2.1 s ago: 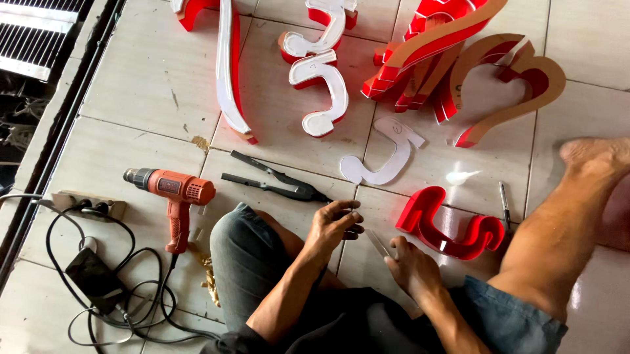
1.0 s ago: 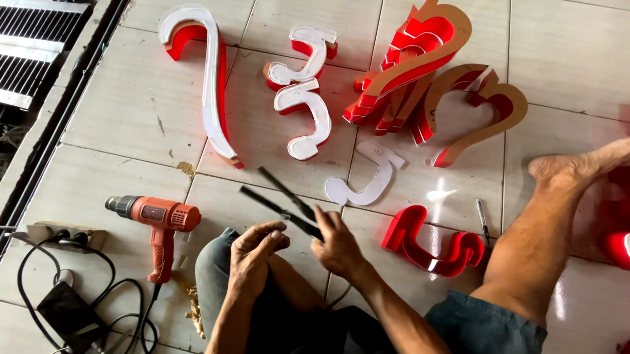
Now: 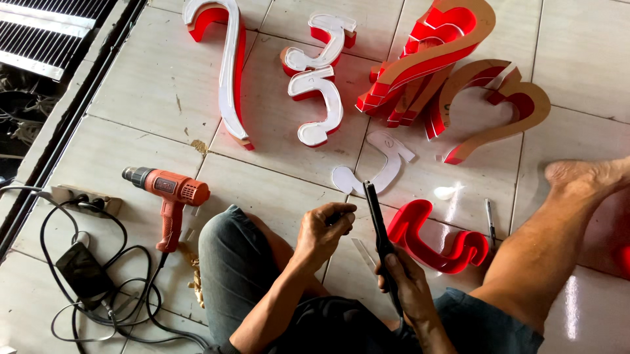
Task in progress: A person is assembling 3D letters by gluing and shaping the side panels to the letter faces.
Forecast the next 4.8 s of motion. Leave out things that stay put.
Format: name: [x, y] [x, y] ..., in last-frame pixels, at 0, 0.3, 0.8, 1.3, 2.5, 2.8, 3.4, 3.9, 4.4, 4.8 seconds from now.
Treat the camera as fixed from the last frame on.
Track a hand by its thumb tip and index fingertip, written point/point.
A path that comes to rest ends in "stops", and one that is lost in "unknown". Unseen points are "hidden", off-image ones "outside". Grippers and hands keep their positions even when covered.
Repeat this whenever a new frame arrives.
black hair straightener: [383, 246] [382, 246] [383, 246] [385, 243] [381, 241] [381, 240] [376, 244] [368, 250] stops
short clear acrylic strip: [346, 201] [347, 201] [347, 199] [348, 202] [346, 202] [347, 201] [352, 214] [344, 227] stops
left hand: [352, 216]/[356, 209] [352, 216]/[357, 209] [355, 216]/[358, 207] [345, 212]/[359, 213] [349, 213]/[356, 219] [348, 212]/[354, 219] [344, 218]/[354, 192] [333, 236]/[358, 191] stops
right hand: [389, 255]/[378, 255] [387, 255]/[377, 256] [388, 255]/[377, 252] [388, 251]/[378, 256] [384, 247]/[378, 264] [384, 247]/[378, 264] [381, 251]/[371, 262] [377, 258]/[357, 253] [378, 259]/[360, 260] [379, 258]/[360, 263]

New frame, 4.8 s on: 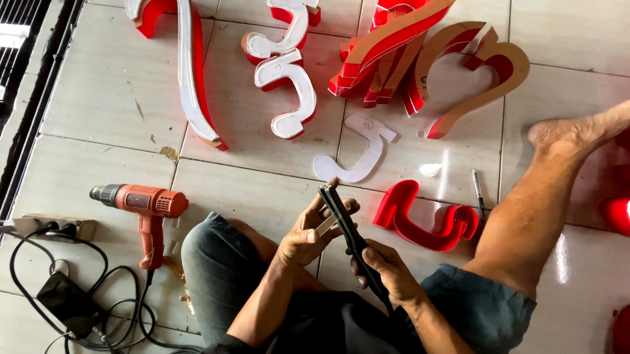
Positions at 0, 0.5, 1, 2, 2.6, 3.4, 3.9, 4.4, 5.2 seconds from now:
black hair straightener: [354, 243] [356, 242] [357, 244] [358, 242] [361, 243] [363, 243] [367, 246] [409, 217] [412, 223]
short clear acrylic strip: [327, 225] [327, 225] [327, 226] [329, 227] [331, 224] [329, 223] [311, 194] [425, 142] [436, 142]
left hand: [317, 238]/[335, 182] [317, 237]/[336, 181] [315, 238]/[334, 181] [319, 237]/[333, 181] [320, 231]/[329, 180] [315, 232]/[330, 192] [300, 211]/[292, 176] [369, 255]/[353, 212] [387, 257]/[374, 226]
right hand: [366, 248]/[348, 254] [367, 248]/[349, 255] [366, 248]/[350, 253] [368, 249]/[350, 257] [370, 248]/[352, 257] [375, 251]/[353, 257] [387, 251]/[355, 249] [382, 244]/[394, 218] [381, 248]/[394, 223]

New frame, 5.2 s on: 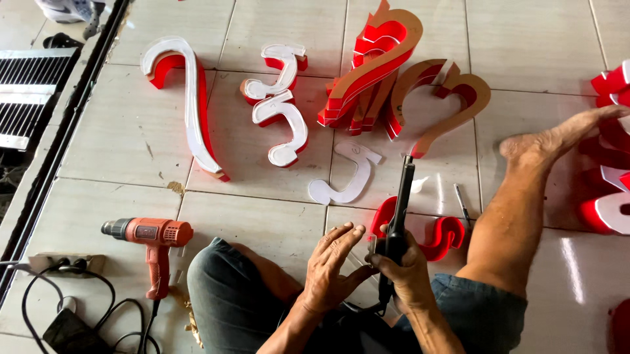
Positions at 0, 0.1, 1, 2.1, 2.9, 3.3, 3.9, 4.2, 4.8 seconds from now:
black hair straightener: [396, 231] [399, 233] [431, 242] [394, 242] [394, 299] [359, 289] [360, 284] stops
short clear acrylic strip: [408, 159] [411, 160] [353, 249] [356, 275] [319, 242] [321, 237] [329, 253] [328, 256] [329, 260]
left hand: [375, 263]/[360, 232] [380, 264]/[365, 233] [345, 250]/[349, 252] [342, 276]/[349, 280] [303, 250]/[321, 228] [304, 247]/[325, 209] [315, 253]/[340, 220] [314, 256]/[337, 223] [312, 258]/[335, 224]
right hand: [370, 256]/[381, 233] [372, 257]/[384, 232] [414, 261]/[416, 235] [370, 271]/[378, 232] [410, 329]/[381, 287] [378, 308]/[352, 291] [373, 293]/[350, 294] [374, 297]/[352, 294] [377, 298]/[356, 297]

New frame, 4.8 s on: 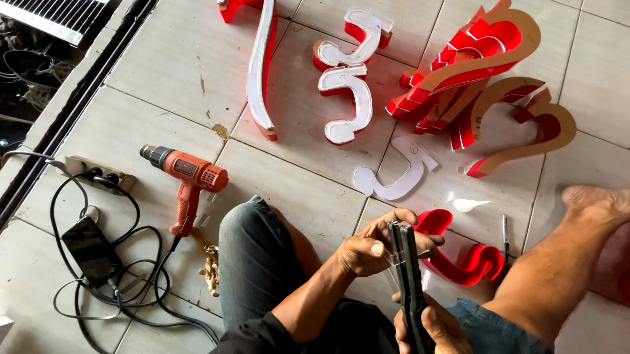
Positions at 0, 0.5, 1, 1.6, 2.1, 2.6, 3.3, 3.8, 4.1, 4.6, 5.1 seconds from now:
black hair straightener: [411, 289] [423, 293] [415, 275] [414, 273] [413, 272] [400, 274] [403, 271] stops
short clear acrylic strip: [397, 259] [414, 267] [408, 248] [408, 243] [404, 243] [383, 243] [389, 242] [392, 242] [391, 243] [396, 240] [395, 240]
left hand: [380, 251]/[412, 223] [384, 264]/[418, 226] [397, 248]/[416, 218] [397, 244]/[417, 216] [399, 245]/[413, 215] [374, 238]/[405, 218] [379, 239]/[404, 217] [382, 239]/[403, 218] [382, 239]/[401, 217] stops
right hand: [427, 310]/[396, 299] [438, 304]/[405, 296] [432, 279]/[403, 284] [433, 277]/[403, 282] [432, 277]/[402, 282] [415, 283]/[391, 281] [418, 280]/[392, 281] stops

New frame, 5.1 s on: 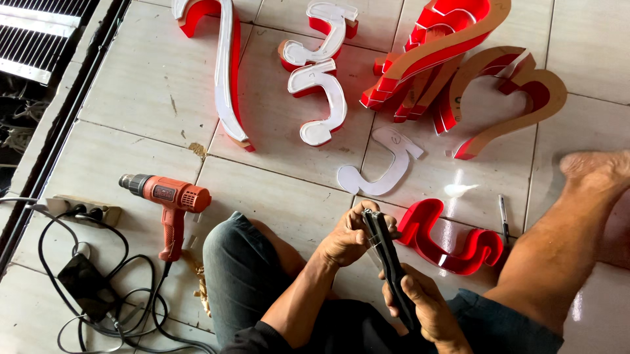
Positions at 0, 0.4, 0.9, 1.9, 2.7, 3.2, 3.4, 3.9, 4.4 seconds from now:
black hair straightener: [392, 268] [394, 268] [398, 266] [404, 269] [307, 196] stops
short clear acrylic strip: [375, 240] [378, 236] [383, 233] [373, 223] [290, 192] [357, 218] [370, 225] [390, 236] [392, 228]
left hand: [363, 239]/[376, 212] [366, 236]/[376, 211] [374, 232]/[375, 207] [362, 223]/[368, 194] [279, 192]/[291, 198] [349, 218]/[354, 218] [365, 229]/[370, 225] [387, 239]/[388, 235] [386, 233]/[389, 229]
right hand: [404, 276]/[381, 280] [408, 274]/[383, 278] [412, 272]/[387, 277] [421, 276]/[382, 272] [324, 189]/[325, 177] [353, 228]/[360, 198] [366, 234]/[371, 207] [384, 244]/[393, 217] [398, 237]/[400, 217]

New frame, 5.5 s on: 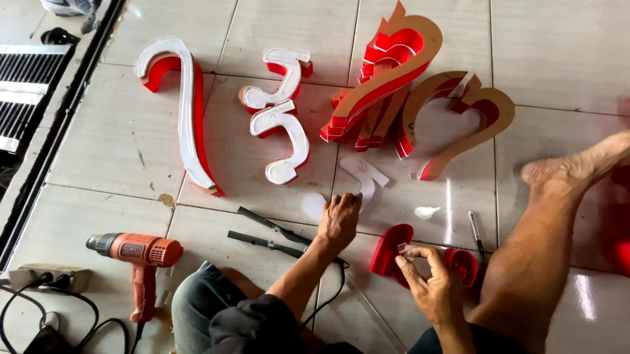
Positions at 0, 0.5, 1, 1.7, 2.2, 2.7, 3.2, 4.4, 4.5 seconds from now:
short clear acrylic strip: [406, 251] [377, 235] [348, 240] [356, 236] stops
flat white letter face: [363, 192] [339, 224] [336, 220] [345, 223] stops
left hand: [343, 219]/[357, 201] [322, 217]/[335, 210] [334, 245]/[338, 233] [350, 252]/[346, 237] [350, 253]/[346, 237] [354, 251]/[347, 238] stops
right hand: [400, 261]/[408, 256] [380, 241]/[374, 227] [354, 245]/[348, 232] [363, 244]/[355, 227] [362, 244]/[354, 228] [364, 243]/[352, 224] [362, 243]/[354, 227] stops

